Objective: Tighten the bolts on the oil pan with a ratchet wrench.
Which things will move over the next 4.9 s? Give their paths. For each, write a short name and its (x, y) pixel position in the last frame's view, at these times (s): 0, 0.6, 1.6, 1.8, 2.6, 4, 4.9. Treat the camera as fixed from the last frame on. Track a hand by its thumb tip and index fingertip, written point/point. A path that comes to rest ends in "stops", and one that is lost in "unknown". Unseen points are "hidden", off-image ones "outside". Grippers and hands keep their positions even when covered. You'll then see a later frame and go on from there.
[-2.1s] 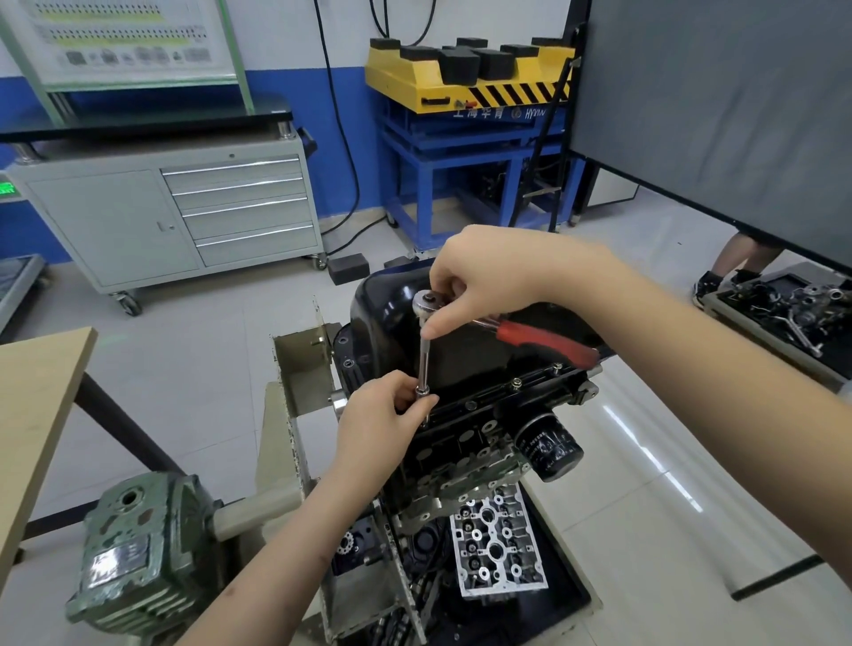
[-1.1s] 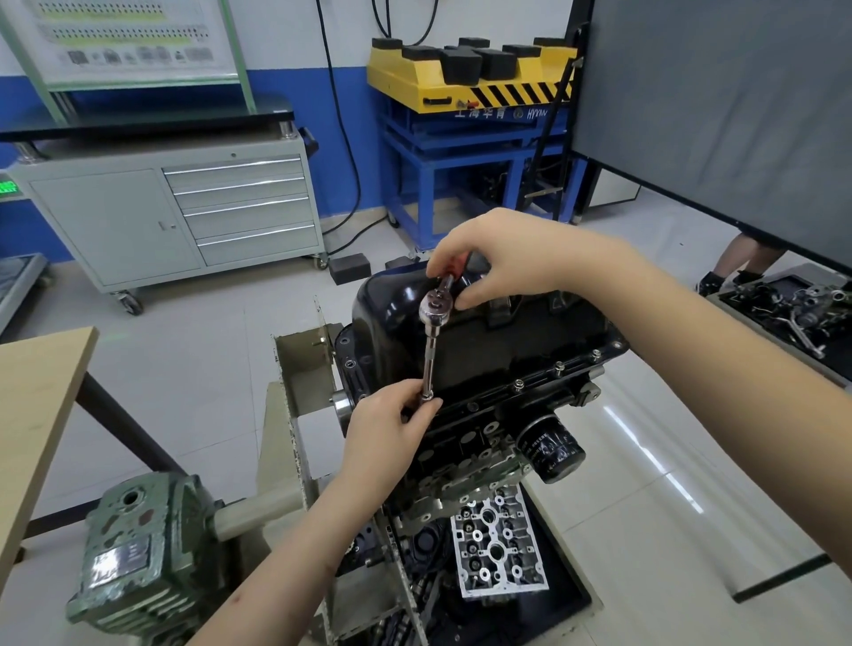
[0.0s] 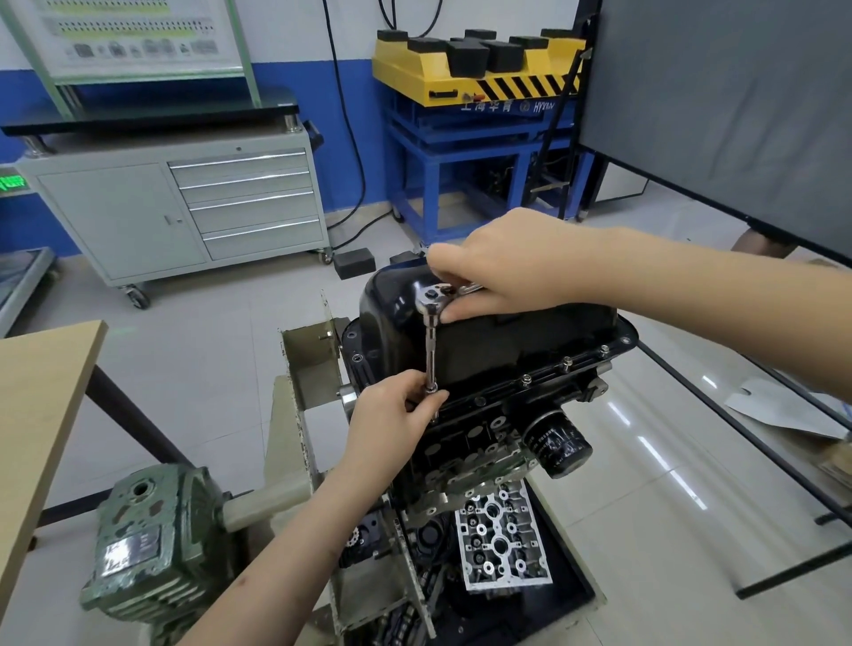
red-handled ratchet wrench with extension: (431, 298) (442, 302) (447, 302) (450, 291) (438, 311) (441, 316) (428, 313)
left hand: (443, 389)/(437, 395) (445, 388)/(442, 398) (448, 393)/(439, 407) (447, 391)/(436, 411) (446, 387)/(445, 379) (444, 388)/(441, 388) (447, 393)/(445, 387)
right hand: (434, 310)/(454, 270) (441, 318)/(414, 289) (432, 331)/(406, 288) (417, 311)/(427, 301) (430, 330)/(401, 312) (445, 333)/(390, 311) (407, 336)/(429, 308)

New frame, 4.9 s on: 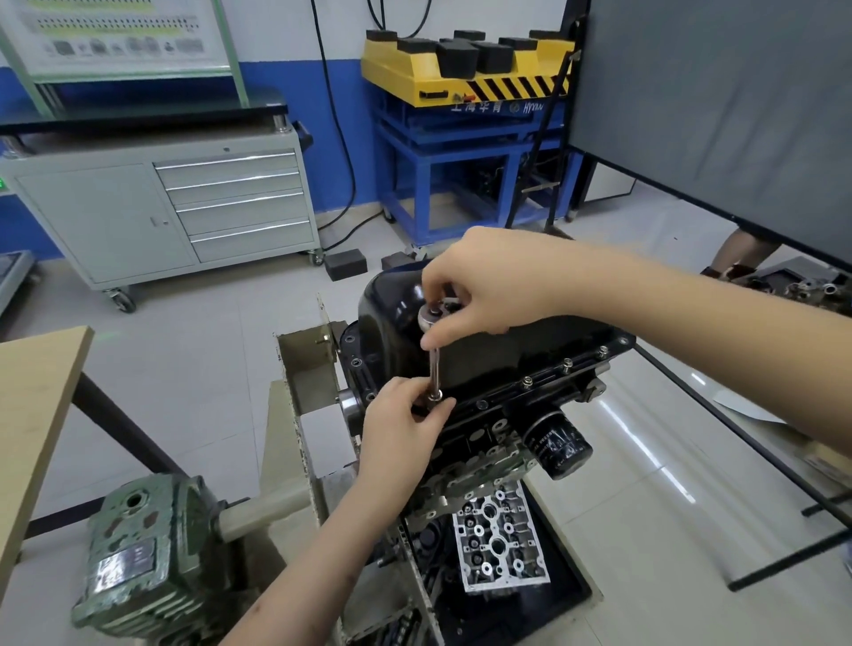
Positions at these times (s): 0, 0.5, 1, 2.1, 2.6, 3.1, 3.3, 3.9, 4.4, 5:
red-handled ratchet wrench with extension: (431, 317) (454, 320) (448, 317) (441, 316) (457, 322) (445, 347) (450, 316) (431, 323) (437, 309) (442, 322)
right hand: (414, 341)/(433, 312) (460, 339)/(410, 315) (450, 339)/(411, 321) (419, 340)/(438, 319) (457, 351)/(419, 322) (414, 334)/(475, 322) (431, 341)/(425, 318) (397, 351)/(437, 315) (404, 338)/(446, 306) (430, 357)/(398, 318)

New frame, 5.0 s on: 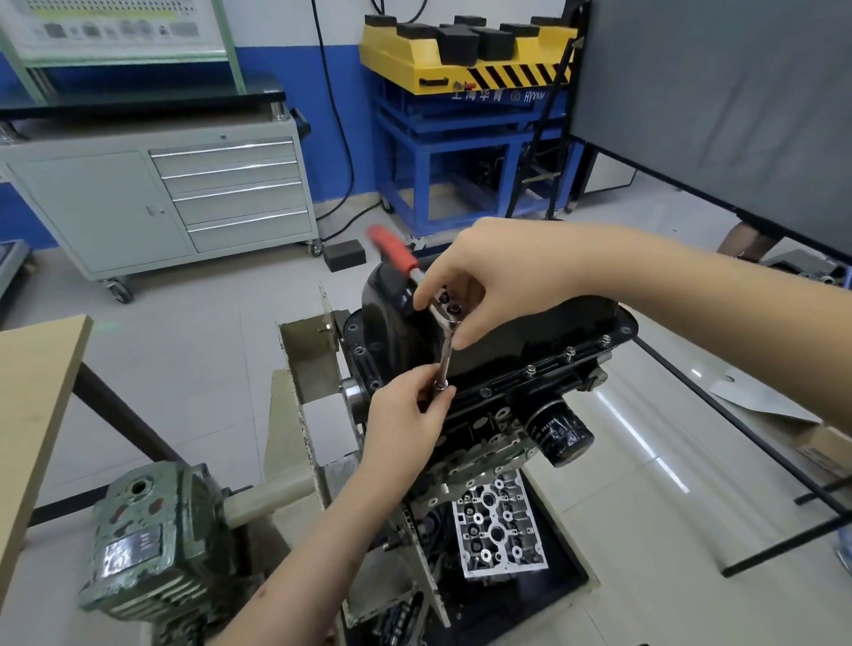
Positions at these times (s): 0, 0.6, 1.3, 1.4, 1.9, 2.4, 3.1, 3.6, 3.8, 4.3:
red-handled ratchet wrench with extension: (449, 309) (452, 309) (454, 317) (451, 310) (453, 311) (439, 307) (448, 294) (439, 295) (436, 303) (437, 308)
left hand: (452, 385)/(457, 374) (453, 385)/(454, 377) (454, 386)/(456, 392) (454, 388)/(456, 386) (453, 382)/(451, 393) (457, 383)/(451, 393) (457, 384)/(448, 385) (450, 381)/(449, 388) (456, 378)/(447, 400) (454, 384)/(451, 385)
right hand: (438, 343)/(405, 305) (453, 329)/(398, 309) (456, 339)/(403, 314) (445, 339)/(412, 307) (450, 329)/(413, 305) (408, 330)/(453, 298) (410, 320)/(450, 281) (408, 328)/(441, 297) (399, 322)/(465, 296) (416, 337)/(427, 293)

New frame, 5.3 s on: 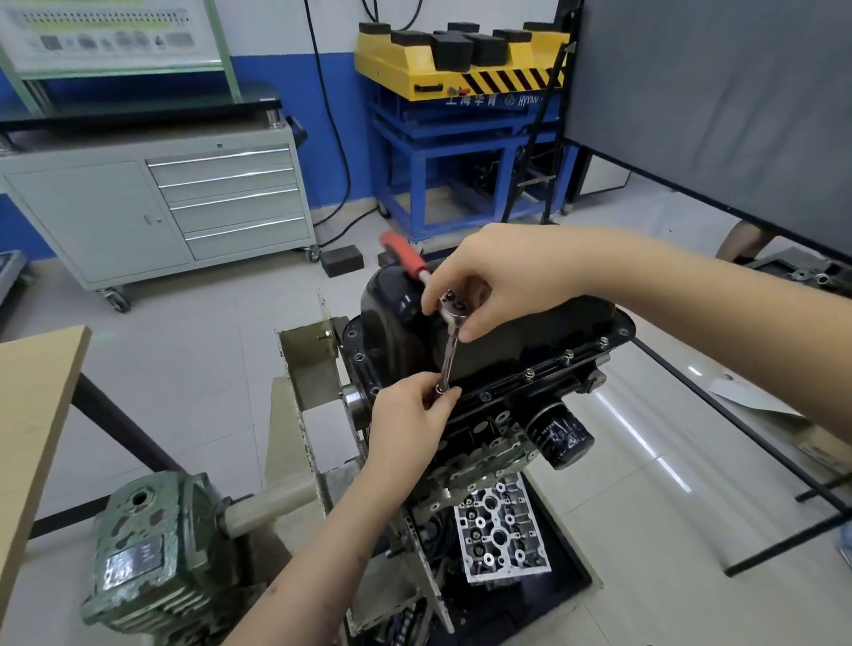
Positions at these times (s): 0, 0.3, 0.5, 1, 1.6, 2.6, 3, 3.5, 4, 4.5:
red-handled ratchet wrench with extension: (453, 308) (440, 302) (441, 308) (431, 308) (447, 320) (433, 312) (426, 312) (436, 312) (433, 308) (425, 313)
left hand: (456, 383)/(450, 396) (452, 389)/(451, 382) (451, 388)/(448, 397) (457, 384)/(436, 400) (454, 389)/(443, 405) (450, 381)/(437, 412) (453, 385)/(448, 411) (452, 388)/(443, 412) (447, 385)/(441, 406) (449, 380)/(433, 411)
right hand: (447, 336)/(412, 312) (414, 331)/(443, 297) (415, 329)/(430, 296) (408, 334)/(427, 302) (447, 345)/(404, 320) (414, 331)/(419, 303) (413, 333)/(447, 316) (437, 333)/(410, 300) (415, 322)/(449, 305) (402, 329)/(434, 302)

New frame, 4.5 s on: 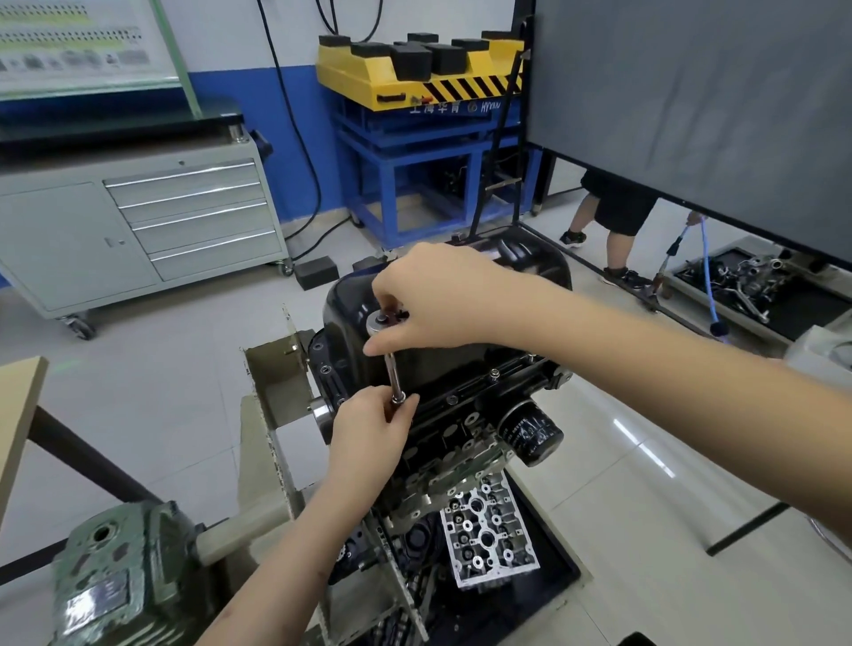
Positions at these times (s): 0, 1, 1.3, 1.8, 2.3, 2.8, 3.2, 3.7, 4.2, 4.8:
right hand: (354, 340)/(386, 311) (370, 350)/(364, 313) (360, 341)/(378, 313) (359, 338)/(405, 310) (362, 342)/(393, 312) (383, 355)/(359, 322) (382, 340)/(366, 319) (364, 344)/(389, 315) (358, 358)/(385, 317) (368, 355)/(379, 317)

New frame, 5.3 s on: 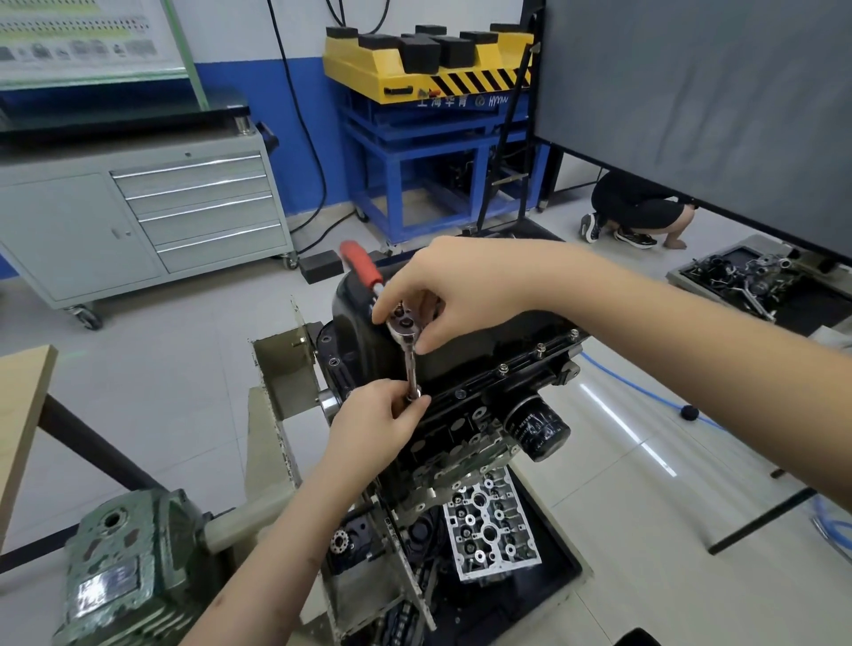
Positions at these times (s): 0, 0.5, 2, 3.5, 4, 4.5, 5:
right hand: (406, 347)/(362, 318) (403, 330)/(362, 306) (395, 333)/(376, 313) (384, 343)/(411, 295) (371, 337)/(412, 305) (357, 302)/(417, 317) (366, 285)/(407, 312)

